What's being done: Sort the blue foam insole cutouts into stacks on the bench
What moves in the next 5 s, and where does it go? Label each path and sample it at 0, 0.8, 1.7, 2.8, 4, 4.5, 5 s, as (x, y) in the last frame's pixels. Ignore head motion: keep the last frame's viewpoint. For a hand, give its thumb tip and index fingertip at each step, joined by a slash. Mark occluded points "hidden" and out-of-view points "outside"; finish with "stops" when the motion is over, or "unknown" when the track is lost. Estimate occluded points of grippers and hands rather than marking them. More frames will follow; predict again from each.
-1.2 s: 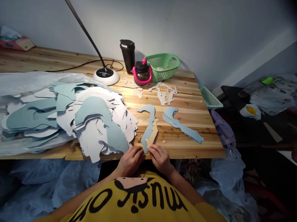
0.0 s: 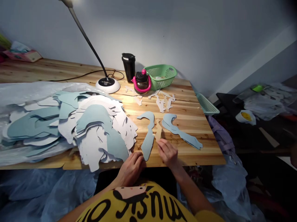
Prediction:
hook-shaped blue foam cutout: (150, 134) (149, 128) (149, 128) hidden hidden hidden hidden
bunch of blue foam cutouts: (107, 128) (98, 122) (109, 131) (147, 131) (150, 139) (152, 145) (152, 145)
blue foam cutout: hidden hidden hidden hidden hidden (197, 127) (188, 138)
blue foam cutout: hidden hidden hidden (99, 116) (104, 130) (107, 130) (108, 129)
blue and white foam cutout: hidden hidden hidden hidden (136, 126) (132, 143) (132, 144)
left hand: (142, 160)/(145, 159) (91, 136)/(92, 135) (106, 134)/(102, 127) (106, 135)/(104, 127) (105, 128)/(103, 125) (108, 129)/(105, 125) (109, 128)/(106, 125)
right hand: (160, 145)/(156, 141) (100, 132)/(106, 118) (111, 124)/(111, 119) (147, 119)/(148, 111) (148, 118)/(149, 117) (192, 115)/(190, 112) (149, 129)/(141, 124)

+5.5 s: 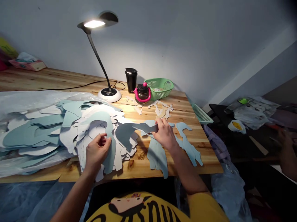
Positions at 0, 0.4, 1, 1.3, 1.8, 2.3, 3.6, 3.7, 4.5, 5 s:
blue foam cutout: (110, 138) (110, 139) (141, 146) (169, 141) (157, 148) hidden hidden hidden hidden hidden
blue and white foam cutout: (135, 131) (140, 150) (140, 150) (140, 150) (139, 141) (153, 131) (156, 145) (156, 145) hidden hidden
pair of blue foam cutouts: hidden hidden hidden hidden hidden hidden (114, 151) (115, 153) (136, 151) (152, 149)
white-backed foam cutouts: hidden hidden hidden hidden hidden hidden (103, 147) (102, 149) (117, 144) (82, 139)
left hand: (111, 138)/(108, 135) (111, 138)/(108, 135) (143, 151)/(143, 150) (141, 152)/(144, 150) (133, 150)/(138, 145) (106, 144)/(106, 135) (100, 137)/(95, 134) (104, 137)/(98, 134) (120, 138)/(114, 134) (83, 138)/(66, 133)
right hand: (152, 130)/(153, 125) (156, 138)/(162, 143) (144, 144)/(147, 130) (168, 132)/(170, 124) (156, 140)/(153, 133) (152, 139)/(160, 129) (110, 139)/(113, 132) (108, 137)/(113, 129) (122, 131)/(125, 128) (142, 134)/(137, 130)

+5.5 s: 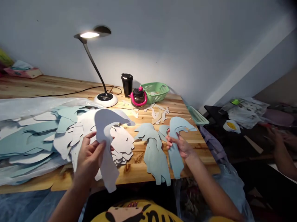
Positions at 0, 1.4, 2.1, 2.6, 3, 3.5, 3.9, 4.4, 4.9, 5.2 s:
pair of blue foam cutouts: hidden (172, 144) (166, 141) (166, 141) (166, 141) hidden hidden hidden hidden hidden
white-backed foam cutouts: (105, 145) (152, 144) (152, 144) (152, 144) (152, 144) hidden hidden hidden hidden hidden
small bunch of foam cutouts: hidden hidden (98, 143) (94, 146) (99, 145) (156, 155) (154, 152) (154, 152) (154, 152) (159, 152)
blue foam cutout: hidden hidden hidden hidden hidden hidden (96, 138) (130, 142) (172, 145) (173, 140)
left hand: (109, 140)/(99, 132) (140, 144)/(138, 134) (98, 120)/(90, 114) (84, 125)/(85, 120) (87, 126)/(87, 117) (105, 138)/(99, 134) (103, 140)/(97, 132) (130, 153)/(133, 138) (123, 147)/(123, 141) (155, 166)/(158, 155)

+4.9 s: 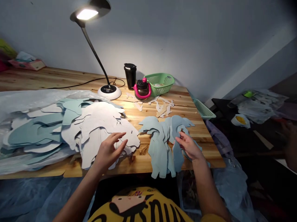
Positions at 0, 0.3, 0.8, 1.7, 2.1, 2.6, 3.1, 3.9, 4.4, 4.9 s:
small bunch of foam cutouts: (159, 147) (163, 146) (162, 143) (152, 144) stops
blue foam cutout: (178, 139) (178, 134) (182, 132) (189, 137) (189, 137) (189, 137) (189, 137) hidden hidden hidden
thin stack of blue foam cutouts: hidden hidden (194, 145) (179, 122) (179, 122) (179, 122) (179, 122) (179, 122) hidden hidden
small bunch of foam cutouts: hidden hidden hidden (112, 135) (109, 136) (111, 138) (122, 128) (196, 134) (193, 141) (193, 141)
left hand: (128, 140)/(127, 134) (159, 158)/(162, 148) (167, 165)/(170, 152) (108, 140)/(107, 135) (110, 144)/(107, 137) (100, 143)/(102, 135) (102, 144)/(104, 136) (98, 137)/(84, 129) (92, 136)/(80, 127) (105, 141)/(107, 133)
right hand: (175, 137)/(174, 133) (178, 146)/(181, 134) (177, 142)/(183, 130) (122, 133)/(122, 128) (114, 131)/(117, 126) (104, 134)/(116, 125) (120, 118)/(122, 118) (191, 128)/(189, 126) (153, 125)/(153, 122) unknown

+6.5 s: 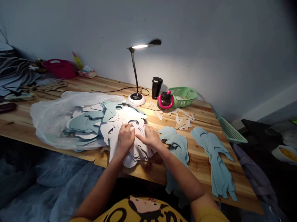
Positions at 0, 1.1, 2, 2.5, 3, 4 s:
left hand: (132, 129)/(131, 124) (121, 133)/(117, 131) (130, 132)/(124, 130) (127, 130)/(126, 133) (117, 128)/(116, 128) (121, 134)/(112, 129)

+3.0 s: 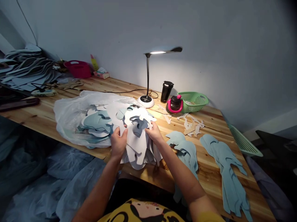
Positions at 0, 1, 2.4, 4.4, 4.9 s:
thick bunch of foam cutouts: (148, 136) hidden (179, 134) (204, 157) (238, 181)
bunch of white-backed foam cutouts: hidden (133, 136) (135, 138) (140, 121) (127, 139)
left hand: (128, 129)/(127, 128) (131, 135)/(122, 129) (141, 129)/(136, 129) (145, 121)/(137, 116) (137, 122)/(140, 120)

